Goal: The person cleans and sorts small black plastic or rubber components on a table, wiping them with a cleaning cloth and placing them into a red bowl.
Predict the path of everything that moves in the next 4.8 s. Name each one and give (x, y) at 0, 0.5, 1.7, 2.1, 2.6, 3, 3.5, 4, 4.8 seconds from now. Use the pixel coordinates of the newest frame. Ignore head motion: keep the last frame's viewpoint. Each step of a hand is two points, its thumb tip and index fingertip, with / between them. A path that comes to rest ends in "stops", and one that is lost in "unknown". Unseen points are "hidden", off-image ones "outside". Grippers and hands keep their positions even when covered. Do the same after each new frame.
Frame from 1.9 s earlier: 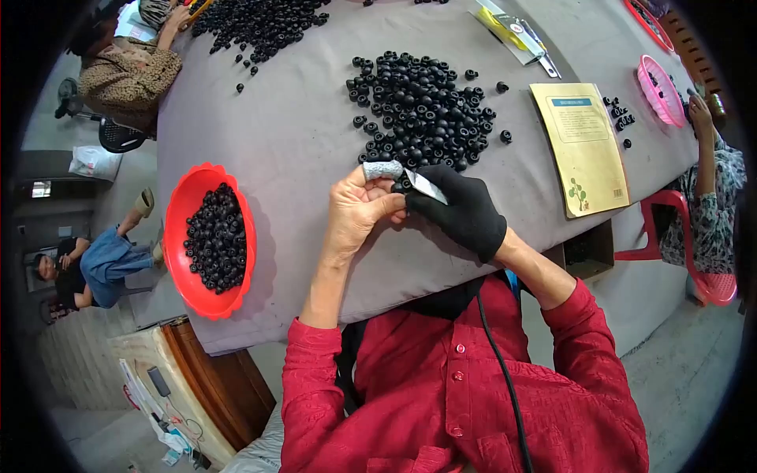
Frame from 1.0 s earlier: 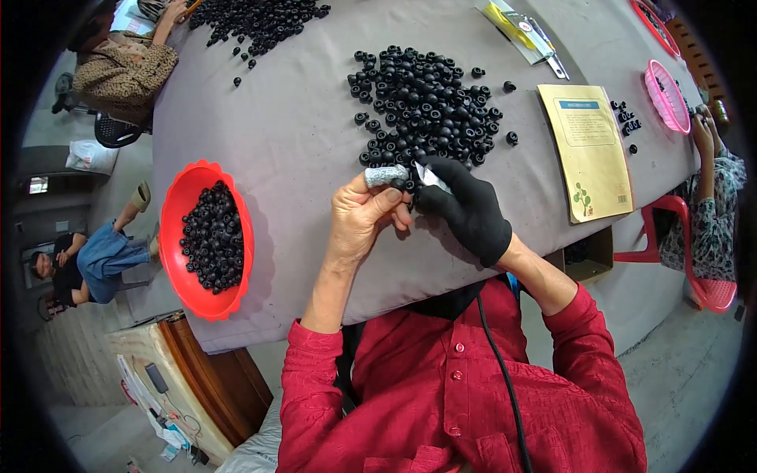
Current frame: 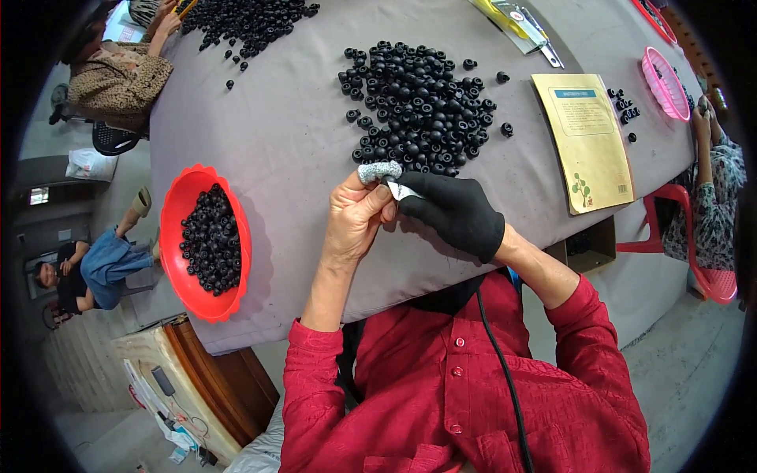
small silver blade: (403, 192) (401, 190) (401, 191) (402, 190) (403, 193) (402, 192) (401, 194) (411, 172) (414, 175)
left hand: (387, 183)/(394, 167) (387, 183)/(394, 171) (393, 189)/(398, 172) (394, 188)/(400, 172) (390, 186)/(397, 171) (389, 188)/(398, 171) (391, 192)/(398, 176) (382, 182)/(391, 178) (217, 236)/(214, 231)
right hand: (407, 204)/(395, 183) (408, 201)/(393, 180) (405, 203)/(392, 185) (406, 201)/(393, 184) (407, 201)/(399, 197) (407, 199)/(397, 197) (405, 204)/(399, 199) (416, 183)/(411, 180) (418, 196)/(413, 179)

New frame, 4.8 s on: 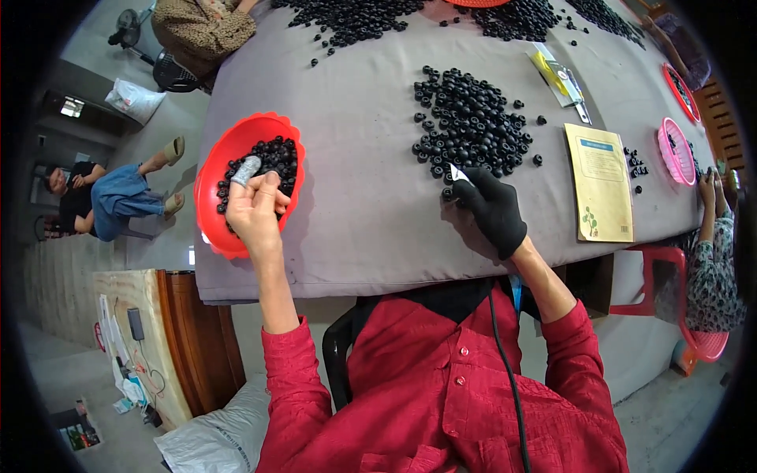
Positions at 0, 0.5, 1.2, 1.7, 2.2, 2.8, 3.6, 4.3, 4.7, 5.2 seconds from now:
small silver blade: (459, 175) (469, 166) (466, 178) (467, 181) (450, 191) stops
small black round cap: hidden (445, 195) (445, 184) (441, 181) stops
left hand: (275, 172)/(272, 169) (448, 203)/(437, 196) (441, 182)/(448, 180) (439, 185)/(445, 180) (432, 179)/(440, 171) stops
right hand: (459, 192)/(456, 179) (466, 202)/(465, 175) (453, 187)/(459, 178) (456, 188)/(460, 175) (449, 198)/(441, 181) (450, 197)/(441, 181) (448, 196)/(438, 179) (448, 198)/(441, 185) (449, 200)/(444, 191) (449, 201)/(444, 193)

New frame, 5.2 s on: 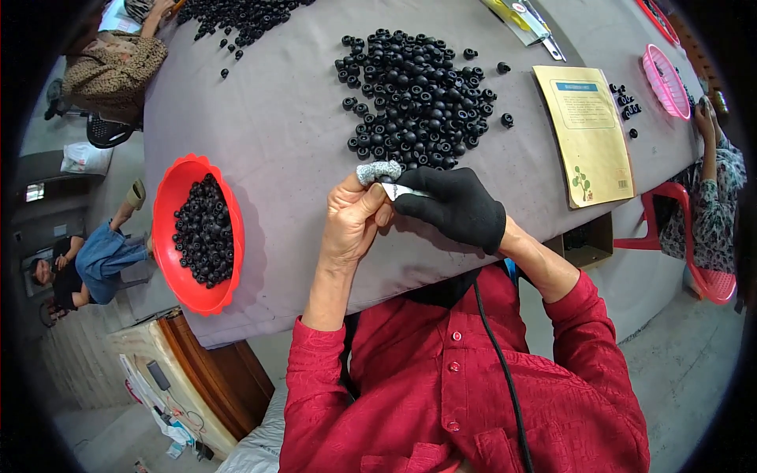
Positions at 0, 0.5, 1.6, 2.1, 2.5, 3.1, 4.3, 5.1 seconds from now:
small silver blade: (400, 192) (400, 184) (418, 159) (420, 158) (417, 161) (408, 178) (400, 182) (397, 182)
small black round cap: hidden hidden hidden (378, 162) (385, 164) (393, 175) (384, 171) (383, 173)
left hand: (379, 183)/(389, 169) (379, 181)/(390, 167) (196, 215)/(208, 201) (386, 172)/(376, 158) (386, 168)/(380, 158) (398, 180)/(401, 164) (382, 173)/(390, 160) (381, 175)/(392, 164)
right hand: (404, 203)/(398, 190) (403, 197)/(399, 184) (416, 180)/(415, 168) (418, 183)/(416, 168) (414, 180)/(413, 173) (410, 198)/(405, 179) (404, 204)/(393, 171) (403, 194)/(392, 178)

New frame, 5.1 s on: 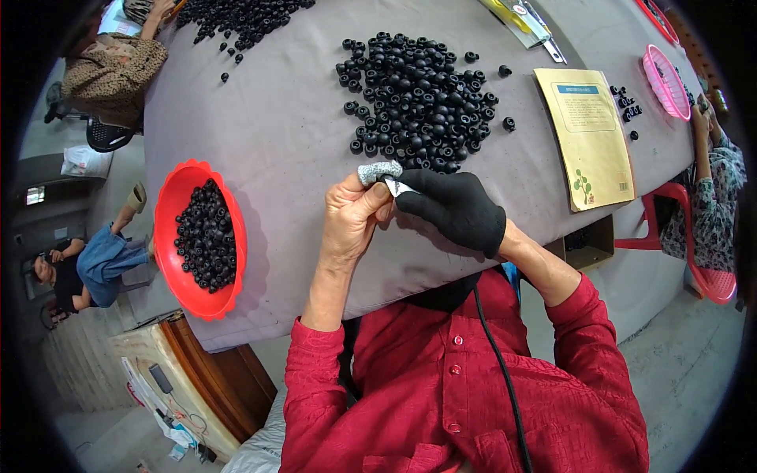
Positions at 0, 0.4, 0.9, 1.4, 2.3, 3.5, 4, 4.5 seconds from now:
small silver blade: (400, 188) (400, 188) (403, 190) (403, 193) (400, 192) (420, 164) (419, 161) (441, 139)
small black round cap: (386, 179) (387, 181) (388, 182) (389, 181) (388, 182) (335, 199) hidden hidden
left hand: (384, 181)/(394, 169) (388, 184)/(396, 169) (387, 183)/(396, 168) (385, 185)/(395, 168) (389, 188)/(396, 169) (326, 203)/(335, 192) (181, 236)/(201, 230) (423, 203)/(417, 196)
right hand: (406, 199)/(395, 183) (406, 199)/(394, 185) (406, 201)/(395, 184) (406, 202)/(398, 191) (403, 205)/(394, 193) (423, 183)/(419, 171) (418, 186)/(415, 170) (441, 174)/(439, 151)

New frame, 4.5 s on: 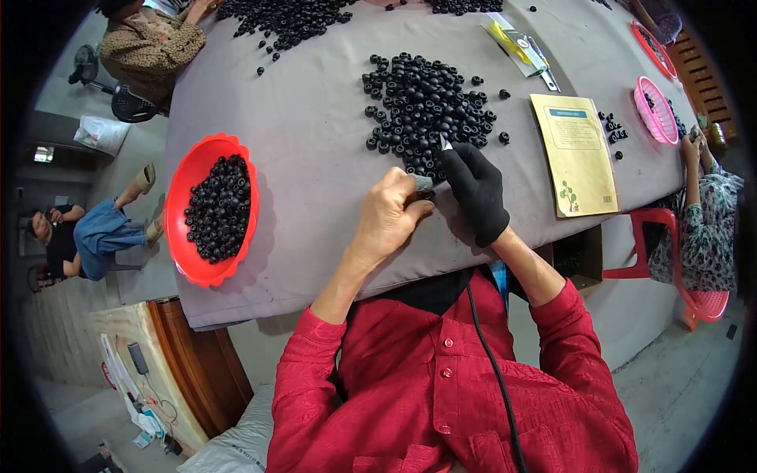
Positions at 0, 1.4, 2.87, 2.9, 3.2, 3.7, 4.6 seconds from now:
small silver blade: (446, 143) (433, 167) (414, 181) stops
small black round cap: (425, 196) (414, 184) (398, 169) stops
left hand: (425, 200)/(420, 192) (432, 197)/(431, 182) (395, 171)/(403, 161) (395, 171)/(403, 161) (394, 172)/(402, 160) (394, 172)/(403, 164) (398, 174)/(407, 165)
right hand: (443, 173)/(444, 153) (422, 179)/(426, 165) (414, 193)/(408, 175) stops

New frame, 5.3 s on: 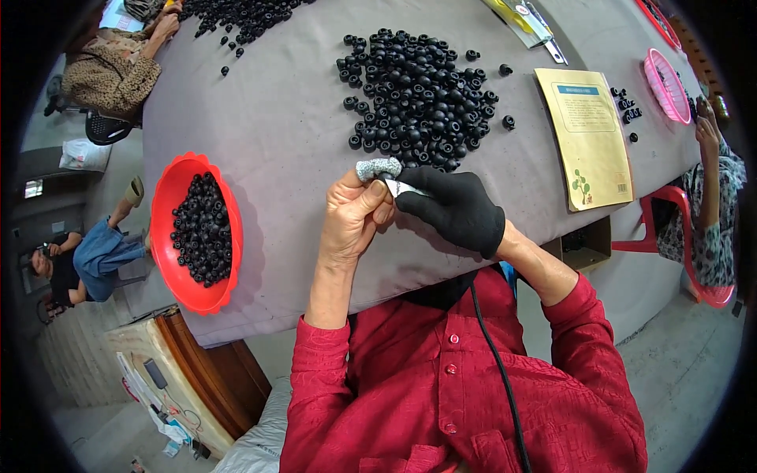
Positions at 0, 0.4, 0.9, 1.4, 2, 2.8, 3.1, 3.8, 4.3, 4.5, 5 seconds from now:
small silver blade: (402, 188) (400, 186) (399, 187) (400, 187) (400, 188) (411, 173) (421, 169) (416, 173) (412, 178) (415, 175) (434, 154)
small black round cap: (384, 176) (384, 176) (386, 178) (388, 178) (388, 179) (381, 168) (283, 207) hidden hidden hidden hidden
small black round cap: hidden hidden hidden hidden hidden hidden hidden hidden (354, 135) (356, 136) (407, 172)
left hand: (379, 179)/(391, 165) (379, 178)/(392, 167) (381, 180)/(392, 169) (383, 181)/(394, 168) (385, 184)/(395, 169) (373, 172)/(383, 164) (274, 217)/(289, 208) (280, 178)/(288, 173) (359, 140)/(348, 134) (363, 144)/(358, 139) (410, 179)/(412, 159)
right hand: (407, 210)/(398, 185) (408, 209)/(400, 193) (409, 217)/(396, 197) (405, 206)/(398, 189) (402, 209)/(397, 187) (417, 189)/(412, 173) (422, 185)/(422, 173) (416, 191)/(414, 173) (412, 194)/(410, 174) (413, 193)/(411, 174) (417, 170)/(420, 153)

